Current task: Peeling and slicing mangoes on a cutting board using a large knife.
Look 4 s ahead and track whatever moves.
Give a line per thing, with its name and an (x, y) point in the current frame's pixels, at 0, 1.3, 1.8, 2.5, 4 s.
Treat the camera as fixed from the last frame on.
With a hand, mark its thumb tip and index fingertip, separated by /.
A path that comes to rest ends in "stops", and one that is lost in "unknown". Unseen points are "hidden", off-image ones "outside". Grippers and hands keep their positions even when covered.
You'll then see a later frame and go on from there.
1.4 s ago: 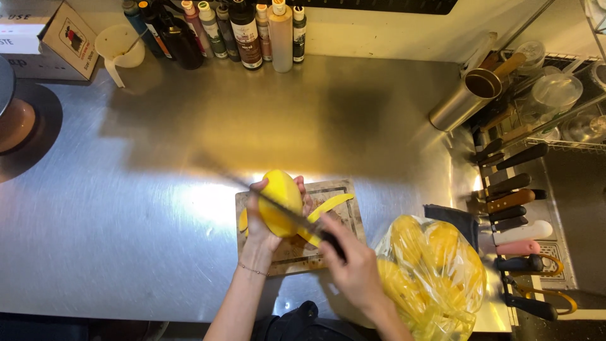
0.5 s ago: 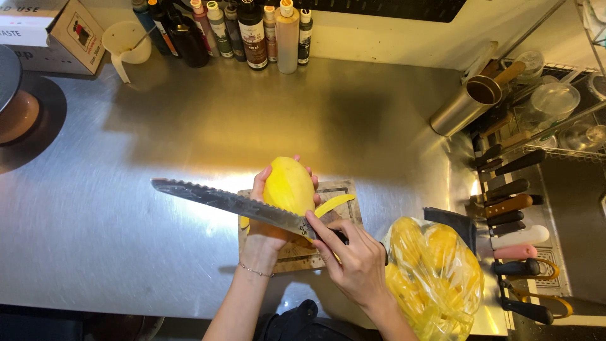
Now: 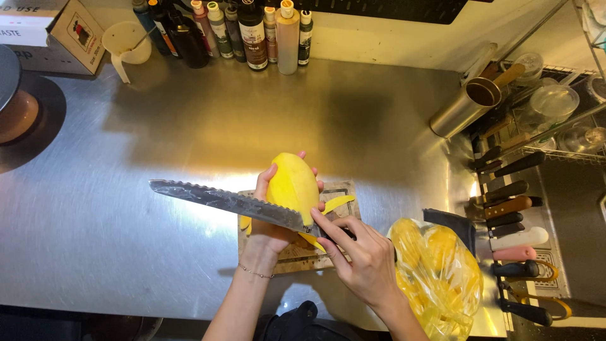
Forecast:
large serrated knife with black handle: (265, 212) (277, 190) (282, 184) (276, 198) (256, 226)
yellow mango: (293, 189) (308, 212) (312, 220) (307, 243) (275, 196)
left hand: (272, 165)/(303, 153) (290, 174)/(329, 164) (301, 183)/(341, 174) (312, 224)/(329, 217) (256, 171)/(286, 165)
right hand: (319, 239)/(315, 210) (340, 223)/(337, 191) (345, 218)/(344, 185) (355, 229)/(345, 203) (321, 245)/(321, 213)

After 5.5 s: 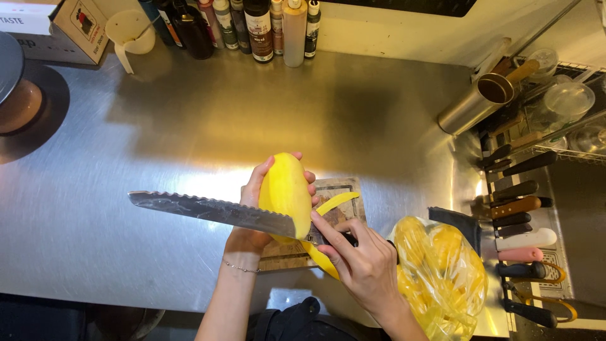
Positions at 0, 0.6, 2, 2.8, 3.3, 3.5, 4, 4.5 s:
large serrated knife with black handle: (256, 219) (263, 211) (267, 208) (273, 196) (273, 188) (273, 185) (274, 173) (273, 173)
yellow mango: (285, 196) (286, 198) (295, 200) (279, 195) (290, 199) (290, 198) (298, 201) (292, 204)
left hand: (272, 157)/(298, 156) (270, 160)/(300, 159) (285, 168)/(296, 165) (265, 162)/(282, 137) (279, 165)/(294, 147) (278, 163)/(293, 145) (281, 171)/(299, 149) (285, 182)/(296, 153)
right hand: (318, 247)/(316, 214) (320, 241)/(316, 208) (315, 233)/(313, 195) (328, 228)/(330, 189) (322, 220)/(325, 179) (321, 216)/(321, 176) (322, 206)/(318, 177) (337, 210)/(329, 174)

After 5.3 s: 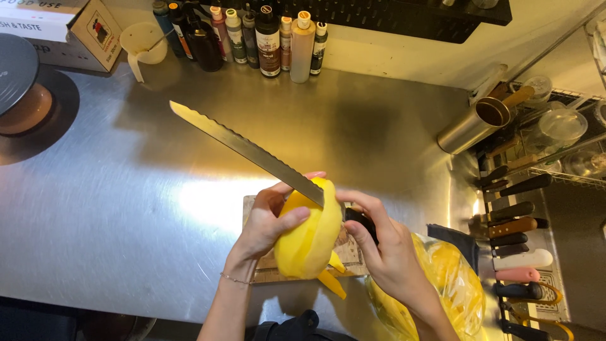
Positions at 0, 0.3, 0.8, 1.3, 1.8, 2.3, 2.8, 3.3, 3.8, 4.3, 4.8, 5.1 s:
large serrated knife with black handle: (282, 171) (285, 175) (295, 190) (333, 200) (270, 226) (284, 213) (287, 206) (298, 184) (330, 186) (372, 236) (408, 222) (432, 235)
yellow mango: (307, 230) (310, 236) (303, 249) (274, 224) (296, 203) (303, 211) (302, 213) (314, 223) (261, 223) (265, 242) (367, 232) (388, 241)
left hand: (309, 213)/(320, 180) (314, 218)/(326, 188) (310, 224)/(336, 204) (278, 195)/(301, 186) (293, 172)/(307, 186) (301, 180)/(320, 176) (298, 180)/(318, 169) (310, 189)/(332, 178) (265, 198)/(282, 187) (283, 239)/(273, 206) (384, 217)/(374, 195) (357, 220)/(360, 193)
right hand: (348, 221)/(345, 196) (349, 224)/(338, 199) (350, 239)/(339, 216) (363, 243)/(355, 224) (321, 253)/(333, 216) (329, 245)/(335, 208) (332, 242)/(337, 204) (341, 224)/(344, 188) (352, 230)/(350, 207) (366, 266)/(365, 257) (389, 241)/(375, 242) (411, 255)/(397, 254)

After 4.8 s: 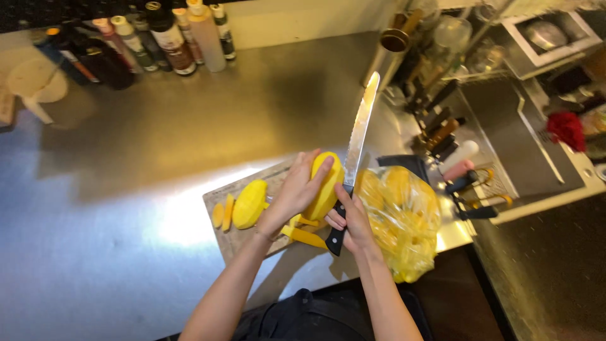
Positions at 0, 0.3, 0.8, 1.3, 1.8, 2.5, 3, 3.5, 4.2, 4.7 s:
large serrated knife with black handle: (353, 163) (378, 168) (458, 202) (468, 235) (468, 278) outside outside outside (329, 201) (340, 197)
yellow mango: (324, 186) (344, 187) (409, 215) (414, 235) (410, 266) outside outside outside (288, 199) (288, 199)
bunch of mango peel strips: (303, 230) (303, 230) (311, 215) (317, 220) (313, 238) (303, 214) outside outside hidden hidden
wooden cutting board: (268, 210) (268, 210) (268, 210) (268, 210) (268, 210) (268, 210) (268, 210) (268, 210) (263, 215) (260, 192)
left hand: (329, 165)/(319, 151) (305, 175)/(305, 152) (323, 226)/(310, 182) (330, 221)/(318, 193) (310, 244)/(315, 221) (305, 201)/(300, 190) outside/(428, 320) (375, 319)/(378, 316) (277, 256)/(266, 238) (291, 249)/(287, 227)
right hand: (342, 185)/(332, 191) (366, 191)/(355, 195) (432, 225)/(421, 220) (437, 249)/(427, 244) (429, 285)/(418, 281) outside outside outside (310, 217)/(311, 217) (338, 218)/(331, 211)

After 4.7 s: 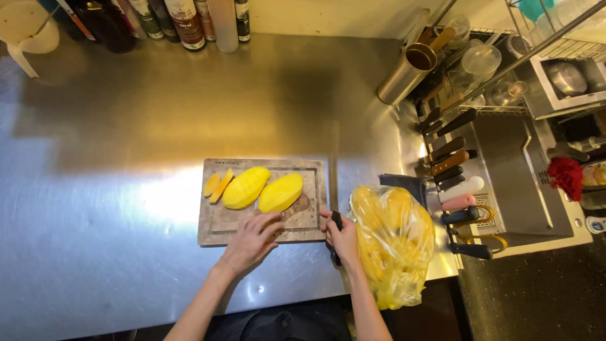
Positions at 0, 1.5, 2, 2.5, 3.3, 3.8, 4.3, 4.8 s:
large serrated knife with black handle: (334, 199) (324, 172) (310, 194) (310, 200) (302, 198) (302, 199) (300, 193) (299, 193)
yellow mango: (280, 192) (280, 174) (280, 177) (278, 178) (280, 177) stops
left hand: (275, 246)/(275, 222) (288, 183)/(283, 166) (291, 190)/(293, 173) (289, 191)/(292, 172) (287, 188)/(286, 171) (286, 187)/(286, 169) (286, 186)/(286, 169) (283, 186)/(281, 169)
right hand: (328, 220)/(323, 212) (326, 205)/(327, 203) (322, 220)/(329, 232) (320, 224)/(328, 235) (313, 223)/(322, 235) (310, 227)/(320, 239) (308, 220)/(317, 233) (308, 224)/(318, 234)

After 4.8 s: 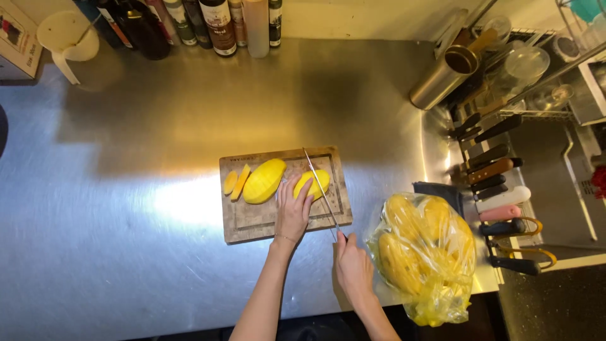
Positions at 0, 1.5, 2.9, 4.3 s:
large serrated knife with black handle: (328, 204) (320, 205) (327, 201) (412, 175)
yellow mango: (310, 186) (309, 188) (320, 184) (327, 185)
right hand: (340, 236)/(349, 246) (329, 233)/(340, 245) (337, 231)/(347, 242) (401, 213)/(377, 208)

